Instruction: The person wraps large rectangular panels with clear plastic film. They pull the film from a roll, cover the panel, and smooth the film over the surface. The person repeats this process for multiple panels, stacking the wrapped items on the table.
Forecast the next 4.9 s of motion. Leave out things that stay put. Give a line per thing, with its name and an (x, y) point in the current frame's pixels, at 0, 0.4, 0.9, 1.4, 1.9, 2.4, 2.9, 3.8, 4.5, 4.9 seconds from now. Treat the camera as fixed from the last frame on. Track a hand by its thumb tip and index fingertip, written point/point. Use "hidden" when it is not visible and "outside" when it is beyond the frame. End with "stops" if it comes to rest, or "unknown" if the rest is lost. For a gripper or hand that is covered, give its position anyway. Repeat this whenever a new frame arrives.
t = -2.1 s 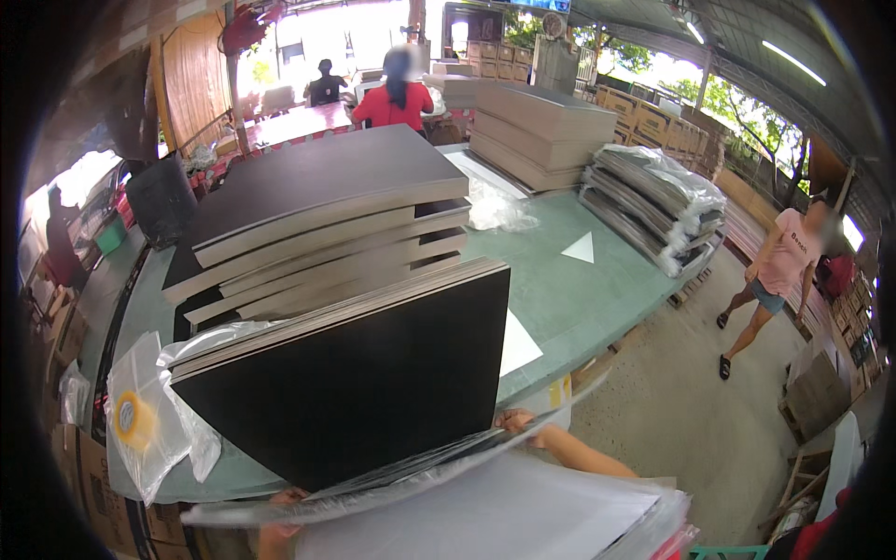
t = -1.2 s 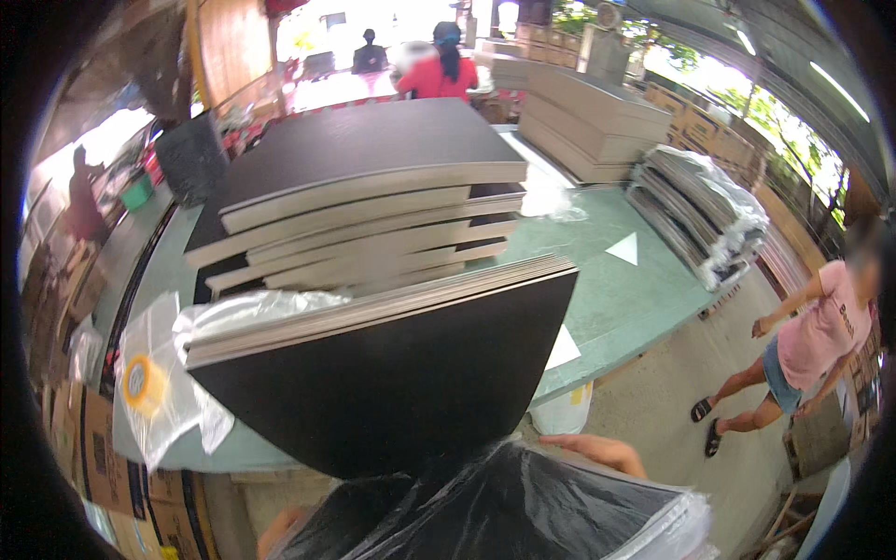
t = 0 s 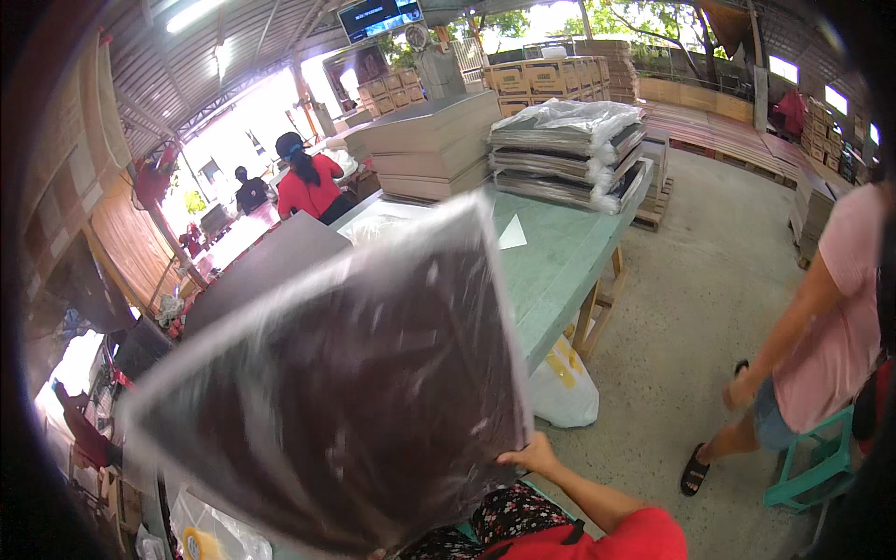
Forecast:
bundle of plastic-wrapped black panels: (357, 385) (531, 357) (521, 299) (497, 295) (480, 315) stops
clear plastic bag: (212, 486) (212, 486) (212, 486) (212, 486) (212, 486) (244, 498) (228, 503) (184, 520) (326, 524) (310, 518)
left hand: (385, 558)/(367, 542) (490, 446)/(482, 433) (518, 368)/(506, 371) (511, 356)/(501, 359) outside (303, 512)/(296, 514) (205, 483)/(217, 489) outside/(257, 550) (320, 554)/(327, 543) (287, 550)/(290, 538)
right hand: (499, 460)/(507, 439) (633, 392)/(645, 395) (620, 290)/(639, 289) (539, 241)/(533, 220) (302, 543)/(221, 490) (401, 490)/(389, 485) (401, 467)/(397, 463) (425, 466)/(419, 466) (401, 446)/(388, 458) (428, 495)/(428, 499)

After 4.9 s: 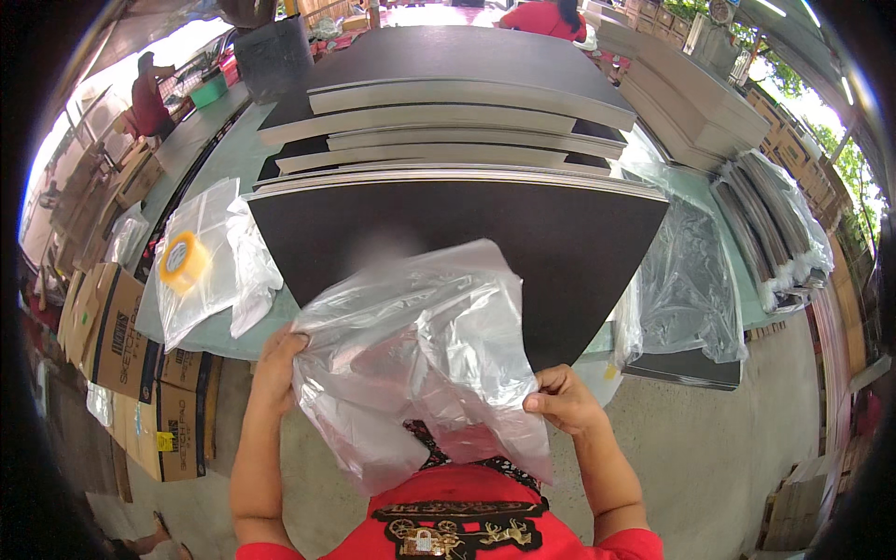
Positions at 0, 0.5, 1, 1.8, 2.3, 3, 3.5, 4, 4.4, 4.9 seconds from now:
black and white panel: (459, 266) (459, 266) (459, 266) (459, 266) (459, 266) (459, 266) (459, 266) (459, 266) (472, 332) (475, 407)
clear plastic bag: (417, 357) (396, 374) (440, 414) (483, 393) (441, 458) (465, 329) (422, 391) (393, 258) (444, 356) (472, 407)
clear plastic bag: hidden hidden hidden hidden hidden hidden hidden (264, 426) (250, 399) (291, 385)
left hand: (304, 343)/(315, 327) (458, 405)/(447, 369) (256, 451)/(259, 443) (453, 414)/(454, 407) (418, 437)/(436, 446) (340, 410)/(334, 400) (323, 448)/(318, 437) (255, 257)/(245, 201) (257, 322)/(252, 294) (338, 401)/(349, 395)
right hand: (527, 400)/(518, 400) (497, 379)/(484, 388) (643, 323)/(642, 338) (517, 375)/(509, 366) (506, 501)/(473, 479) (598, 326)/(585, 302) (622, 291)/(624, 266) (652, 255)/(644, 191) (694, 331)/(707, 304) (590, 401)/(579, 402)

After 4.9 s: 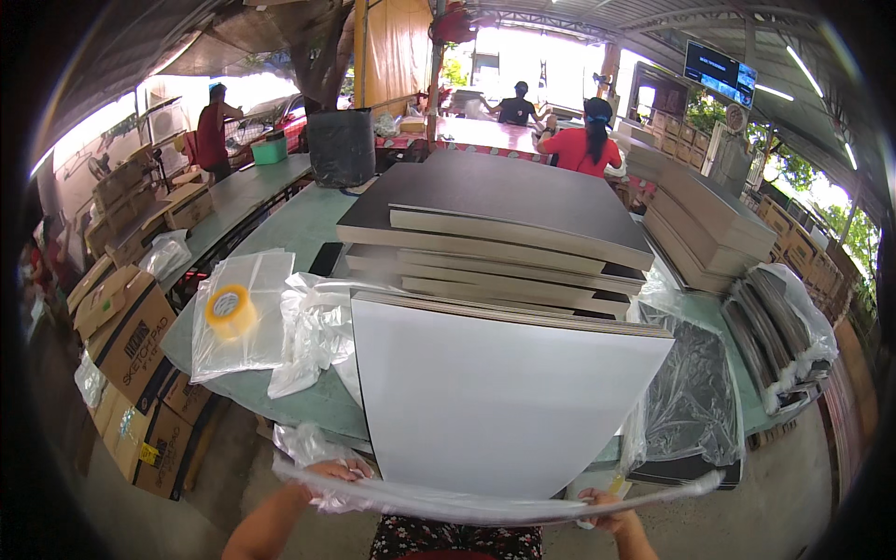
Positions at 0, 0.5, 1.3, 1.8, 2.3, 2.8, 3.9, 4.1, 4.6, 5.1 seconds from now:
black and white panel: (483, 504) outside outside outside (476, 549) stops
clear plastic bag: (483, 501) outside outside outside (479, 549) stops
clear plastic bag: (315, 455) (342, 513) (350, 488) (364, 478) (474, 467) (468, 477) (485, 467) (487, 467) (426, 468) (449, 456)
left hand: (359, 479)/(368, 475) (375, 497)/(371, 494) (349, 486)/(353, 485) (431, 505)/(439, 499) (458, 469)/(454, 455) (445, 473)/(431, 469) (488, 475)/(488, 445) (450, 470)/(452, 465) (257, 408)/(257, 402) (339, 413)/(331, 417)
right hand: (592, 502)/(582, 504) (595, 485)/(594, 487) (639, 496)/(620, 500) (506, 528)/(507, 510) (488, 476)/(479, 449) (530, 444)/(530, 434) (515, 454)/(515, 466) (552, 431)/(548, 441) (563, 444)/(565, 449) (591, 436)/(583, 455)

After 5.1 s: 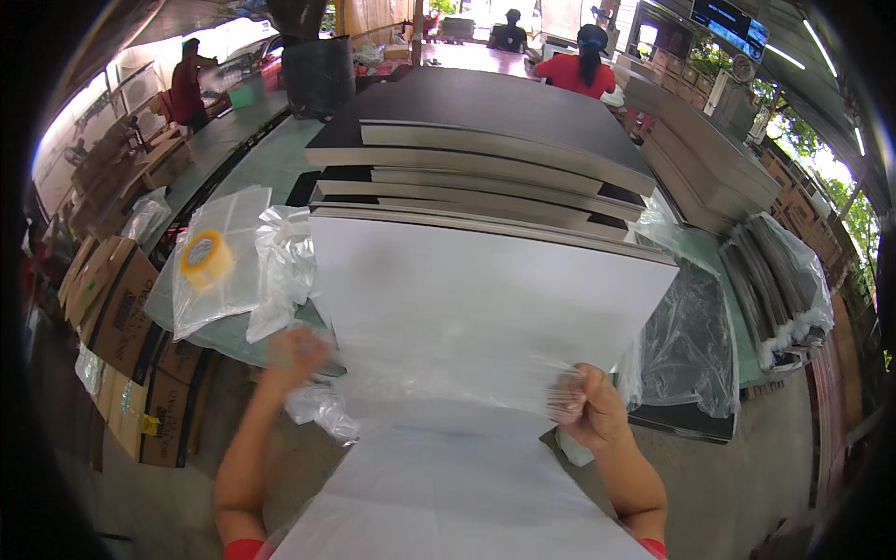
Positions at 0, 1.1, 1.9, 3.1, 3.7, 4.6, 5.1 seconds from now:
black and white panel: (480, 319) (480, 319) (480, 319) (480, 319) (478, 348) (465, 482) (459, 468)
clear plastic bag: (434, 392) (455, 451) (550, 384) (370, 344) (499, 318) (469, 480) (461, 465)
clear plastic bag: hidden hidden hidden (284, 404) (300, 390) hidden hidden
left hand: (321, 347)/(313, 352) (391, 446)/(415, 440) (381, 444)/(391, 426) (245, 278)/(241, 260) (276, 293)/(270, 250) (357, 423)/(350, 424) (371, 414)/(365, 409)
right hand: (590, 378)/(580, 399) (551, 503)/(515, 488) (694, 382)/(696, 364) (661, 339)/(673, 302) (706, 350)/(689, 327) (541, 466)/(542, 466) (551, 428)/(552, 428)

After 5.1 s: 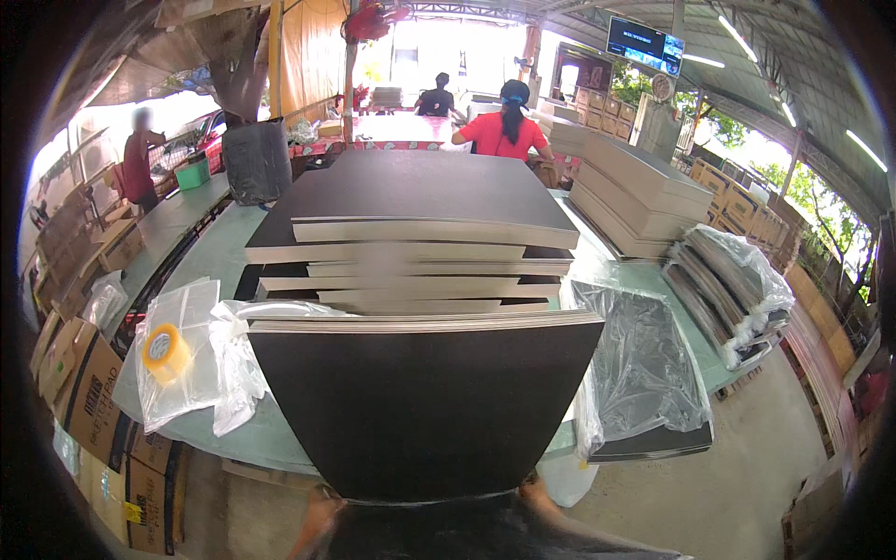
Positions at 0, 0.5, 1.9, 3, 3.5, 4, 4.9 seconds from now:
clear plastic bag: (441, 532) (448, 536) (426, 555) stops
clear plastic bag: hidden (320, 505) (379, 466) (376, 465) (367, 455) (443, 498) (412, 521)
left hand: (342, 498)/(335, 494) outside/(405, 557) (434, 487)/(415, 455) (388, 465)/(377, 457) (325, 442)/(313, 421) (438, 481)/(439, 485) (398, 496)/(411, 506)
right hand: (524, 480)/(525, 479) (488, 539)/(482, 534) (444, 478)/(441, 473) (443, 467)/(448, 475) (466, 491)/(465, 485) (501, 491)/(478, 492) outside

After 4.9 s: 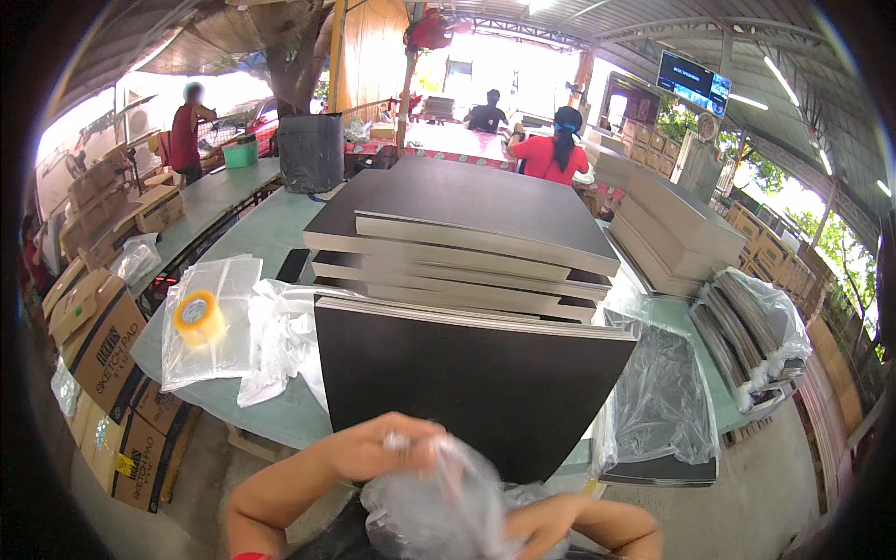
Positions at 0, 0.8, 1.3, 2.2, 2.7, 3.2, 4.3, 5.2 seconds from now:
black and white panel: (465, 392) (465, 392) (465, 392) (456, 434) (459, 535) (446, 538) (456, 529) (456, 529)
clear plastic bag: (441, 504) (532, 477) (490, 443) (455, 416) (460, 531) (446, 532) (456, 529) (456, 529)
left hand: (441, 474)/(447, 487) outside (328, 511)/(332, 498) (295, 405)/(300, 363) (331, 493)/(336, 503) (326, 525)/(339, 519) (325, 478)/(322, 473) (466, 448)/(471, 427)
right hand: (513, 559)/outside (618, 400)/(622, 375) (623, 389)/(627, 370) (669, 416)/(668, 398) (567, 485)/(548, 496) (554, 510)/(545, 513) (571, 486)/(570, 487) (443, 459)/(436, 443)

